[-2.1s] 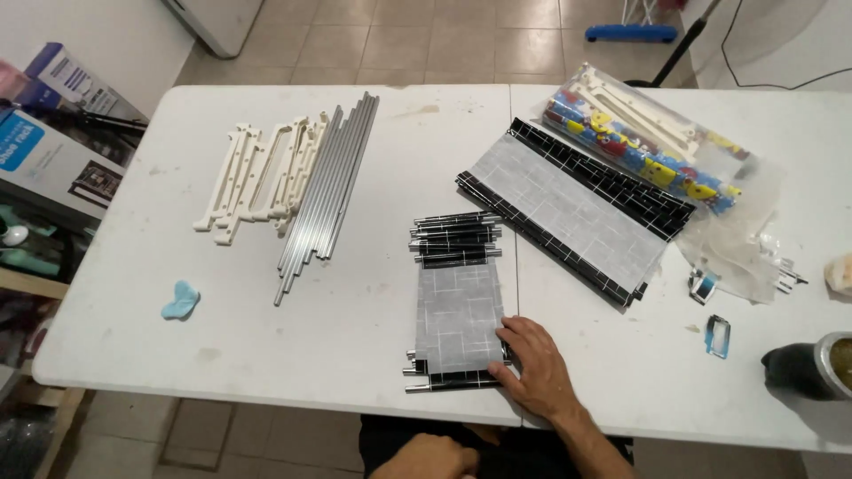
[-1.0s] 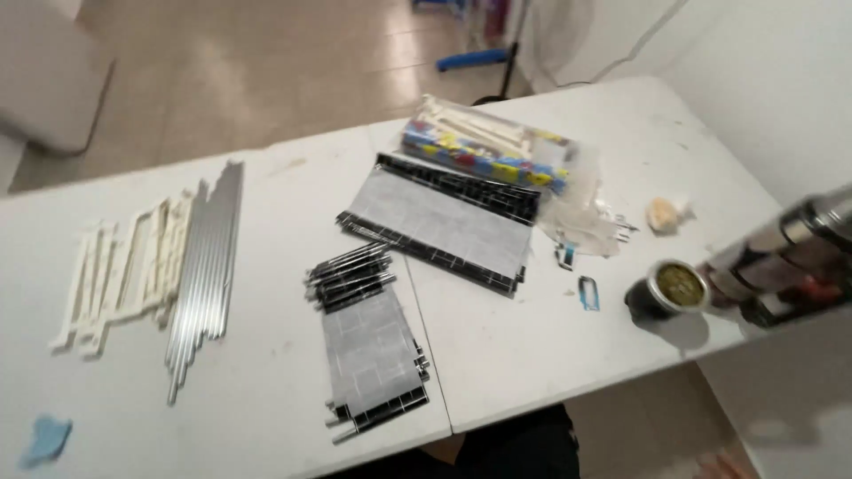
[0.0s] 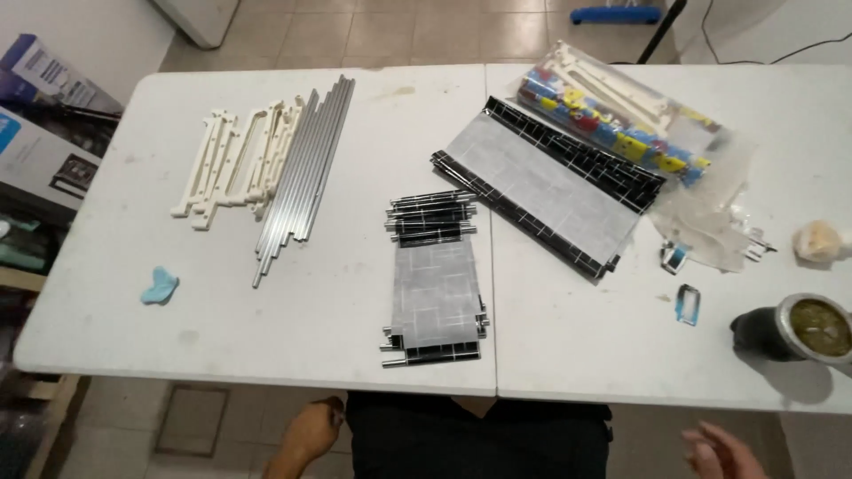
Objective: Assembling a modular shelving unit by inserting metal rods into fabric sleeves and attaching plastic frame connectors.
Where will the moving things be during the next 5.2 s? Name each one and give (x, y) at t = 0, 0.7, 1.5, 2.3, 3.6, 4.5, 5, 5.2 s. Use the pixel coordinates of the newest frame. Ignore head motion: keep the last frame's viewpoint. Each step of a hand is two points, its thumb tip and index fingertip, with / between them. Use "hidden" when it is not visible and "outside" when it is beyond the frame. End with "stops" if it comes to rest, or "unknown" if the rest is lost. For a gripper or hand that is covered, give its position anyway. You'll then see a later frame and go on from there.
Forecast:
stack of small fabric panels with rods: (435, 282) (430, 283) (433, 278) (403, 160) (388, 135) stops
gray fabric sheet with black edges: (546, 189) (546, 189) (546, 189) (520, 156) (508, 191) (430, 295) (427, 285) (427, 285)
long silver metal rod: hidden hidden hidden hidden (321, 149) (326, 164) (358, 193) (494, 233)
long silver metal rod: hidden hidden hidden hidden (327, 151) (337, 166) (380, 188) (517, 235)
left hand: (335, 417)/(341, 417) (444, 254)/(437, 205) (431, 234)/(423, 213) (401, 115)/(408, 103) (319, 196)/(310, 195) (329, 215)/(326, 223) (341, 299)/(351, 314) (438, 339)/(435, 357)
right hand: (697, 437)/(699, 425) (502, 302)/(507, 290) (551, 268)/(567, 252) (552, 270)/(567, 251) (564, 260)/(560, 255) (486, 396)/(486, 379) (480, 330)/(475, 318) (454, 306)/(442, 279)

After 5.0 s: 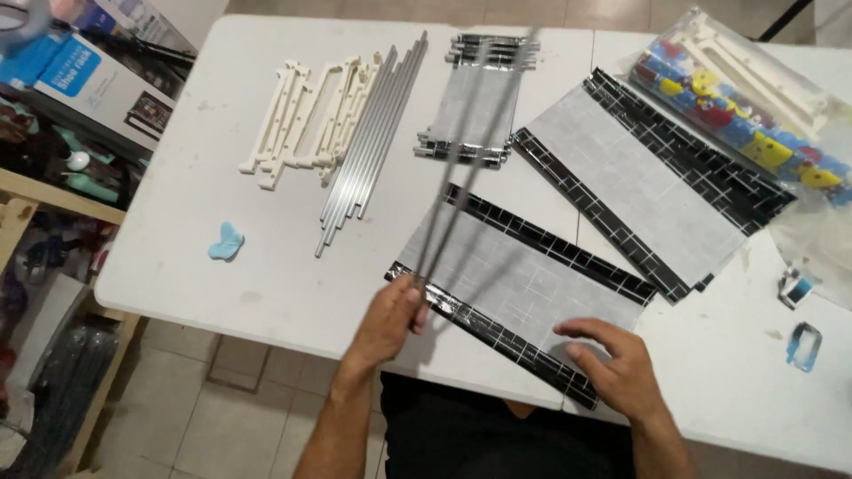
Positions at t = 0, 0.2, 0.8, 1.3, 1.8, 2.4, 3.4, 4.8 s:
gray fabric sheet with black edges: (522, 295) (522, 295) (506, 286) (475, 297) stops
long silver metal rod: (449, 173) (607, 241) (722, 349) (710, 377) (713, 382) (720, 388) (742, 387) (756, 392)
long silver metal rod: (474, 170) (638, 249) (746, 351) (717, 375) (711, 374) (718, 378) (754, 391) (755, 386)
left hand: (418, 289)/(425, 305) (522, 350)/(516, 368) (607, 286)/(633, 274) (560, 297)/(554, 283) (553, 297)/(546, 286) (554, 301)/(551, 291) (553, 293)/(554, 294) (584, 314)/(577, 305)
right hand: (567, 345)/(559, 328) (553, 322)/(533, 283) (723, 378)/(724, 371) (716, 394)/(717, 380) (720, 397)/(721, 382) (727, 401)/(729, 389) (754, 396)/(764, 387) (766, 409)/(774, 383)

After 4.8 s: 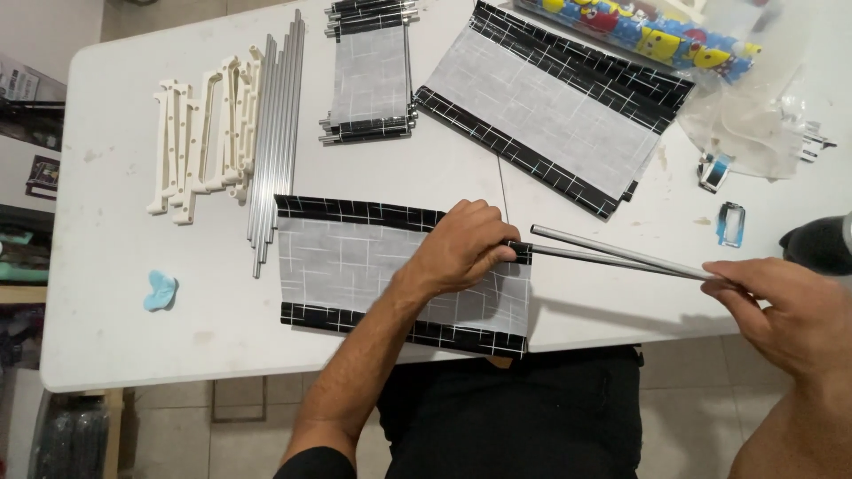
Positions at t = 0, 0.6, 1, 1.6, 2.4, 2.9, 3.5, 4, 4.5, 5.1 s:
gray fabric sheet with black edges: (405, 277) (420, 286) (411, 270) (441, 259) (419, 235) (421, 240) (419, 239) (426, 247) (421, 255) (437, 251)
long silver metal rod: (692, 277) (655, 240) (552, 209) (433, 200) (437, 193) stops
long silver metal rod: (692, 271) (601, 220) (694, 176) (542, 177) (629, 271) (659, 376) (658, 369) (636, 332) (530, 304) (458, 311)
left hand: (512, 255)/(511, 246) (540, 232)/(529, 229) (525, 217)/(513, 209) (548, 197)/(551, 190) (503, 339)/(515, 304) (505, 341)/(507, 305) (496, 319)/(506, 301) (518, 324)/(516, 307) (528, 303)/(524, 298) (520, 335)/(523, 306)
right hand: (706, 289)/(707, 263) (594, 231)/(594, 228) (707, 201)/(700, 182) (564, 197)/(554, 181) (649, 285)/(639, 275) (656, 383)/(657, 380) (650, 375)/(649, 365) (596, 328)/(598, 319) (641, 263)/(632, 255) (582, 230)/(593, 206)

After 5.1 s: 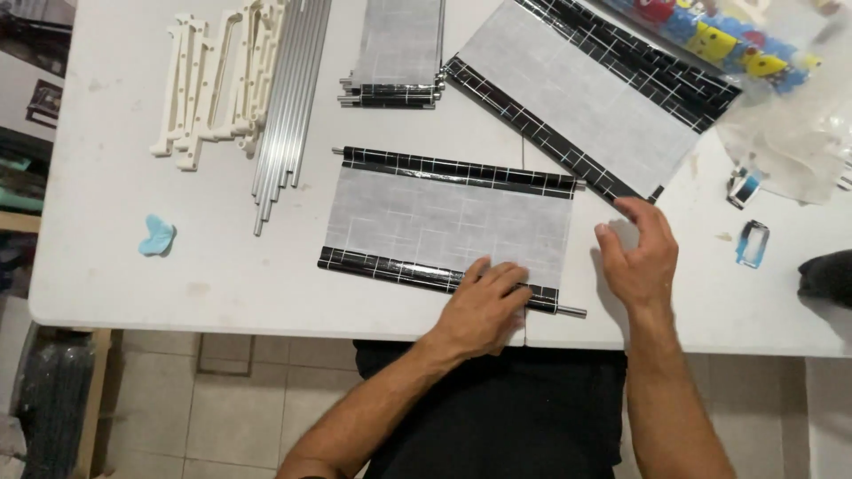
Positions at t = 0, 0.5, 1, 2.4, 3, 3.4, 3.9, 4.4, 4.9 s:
gray fabric sheet with black edges: (449, 229) (559, 277) stops
gray fabric sheet with black edges: (586, 96) (581, 84) (513, 207) (468, 232) (458, 233) (461, 228) (416, 251) stops
long silver metal rod: hidden hidden hidden (438, 172) (698, 265) (706, 292) (677, 264) (678, 260) (683, 259)
long silver metal rod: hidden hidden hidden (451, 112) (728, 254) (724, 292) (694, 267) (690, 261) (694, 259)
left hand: (522, 325)/(529, 296) (515, 305)/(517, 295) (425, 261)/(417, 274) (426, 261)/(447, 274) (543, 187)/(542, 164) (550, 181)/(553, 178) (473, 188)/(469, 191) stops
right hand: (603, 226)/(618, 202) (644, 160)/(637, 158) (579, 293)/(558, 294) (573, 251)/(576, 220) (708, 283)/(699, 283) (712, 307)/(713, 293) (681, 271)/(678, 263) (680, 268)/(678, 258) (684, 265)/(684, 252)

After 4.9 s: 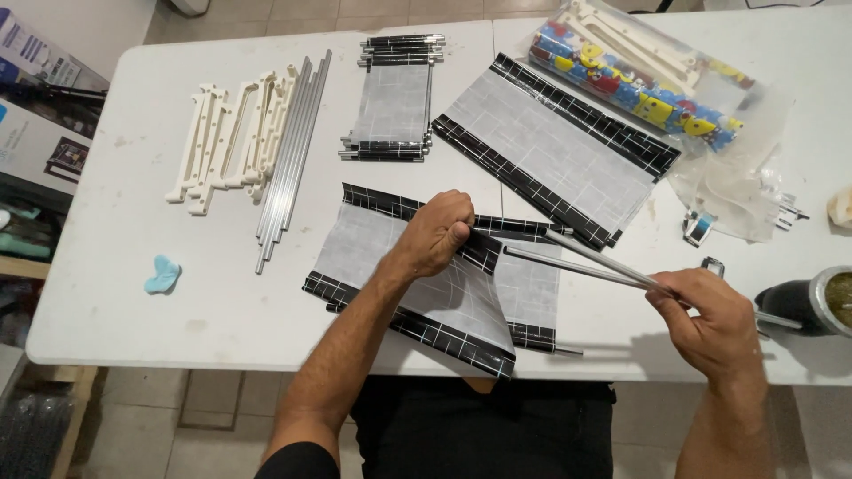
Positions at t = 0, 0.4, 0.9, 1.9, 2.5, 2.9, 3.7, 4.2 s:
gray fabric sheet with black edges: (409, 277) (406, 279) (403, 285) (402, 285) (379, 311) (359, 302) (431, 256) (434, 248)
long silver metal rod: (650, 287) (656, 288) (670, 288) (667, 308) (555, 266) (511, 250) (435, 201) (455, 205)
long silver metal rod: (659, 287) (665, 287) (682, 281) (667, 309) (662, 254) (641, 249) (603, 258) (671, 364)
left hand: (460, 228)/(458, 234) (462, 231)/(458, 237) (461, 230)/(456, 240) (505, 273)/(497, 266) (484, 269)/(474, 265) (461, 253)/(448, 251) (523, 220)/(526, 205) (511, 326)/(513, 307)
right hand: (650, 293)/(650, 282) (655, 294)/(655, 282) (674, 286)/(682, 273) (642, 311)/(642, 304) (654, 266)/(661, 261) (632, 267)/(631, 263) (607, 272)/(599, 262) (660, 372)/(656, 360)

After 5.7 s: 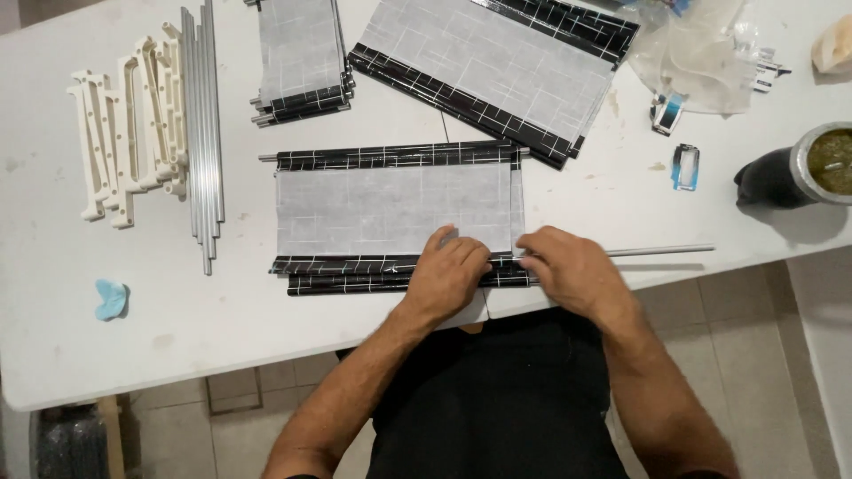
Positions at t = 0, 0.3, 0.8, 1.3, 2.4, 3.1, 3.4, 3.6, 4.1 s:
gray fabric sheet with black edges: (394, 210) (368, 200) (402, 230) (415, 235) stops
gray fabric sheet with black edges: (489, 64) (489, 64) (489, 64) (489, 64) (489, 64) (490, 58) (499, 44) (477, 37) (381, 261)
long silver metal rod: (579, 254) (465, 245) (406, 279) (423, 294) stops
pair of silver metal rods: hidden hidden hidden hidden (206, 115) (614, 188) (630, 187) (631, 186) (595, 189)
left hand: (491, 263)/(486, 257) (460, 246)/(457, 241) (497, 258)/(497, 263) (301, 171)/(293, 155) (249, 196)/(264, 204) (481, 129)/(492, 105) (476, 85)/(480, 96) (453, 57)/(455, 60) (424, 312)/(407, 295)
right hand: (518, 260)/(518, 246) (544, 229)/(563, 211) (520, 230)/(513, 218) (547, 230)/(549, 207) (562, 213)/(561, 198) (599, 216)/(581, 208) (611, 214)/(594, 203) (612, 216)/(596, 206) (590, 216)/(585, 213)

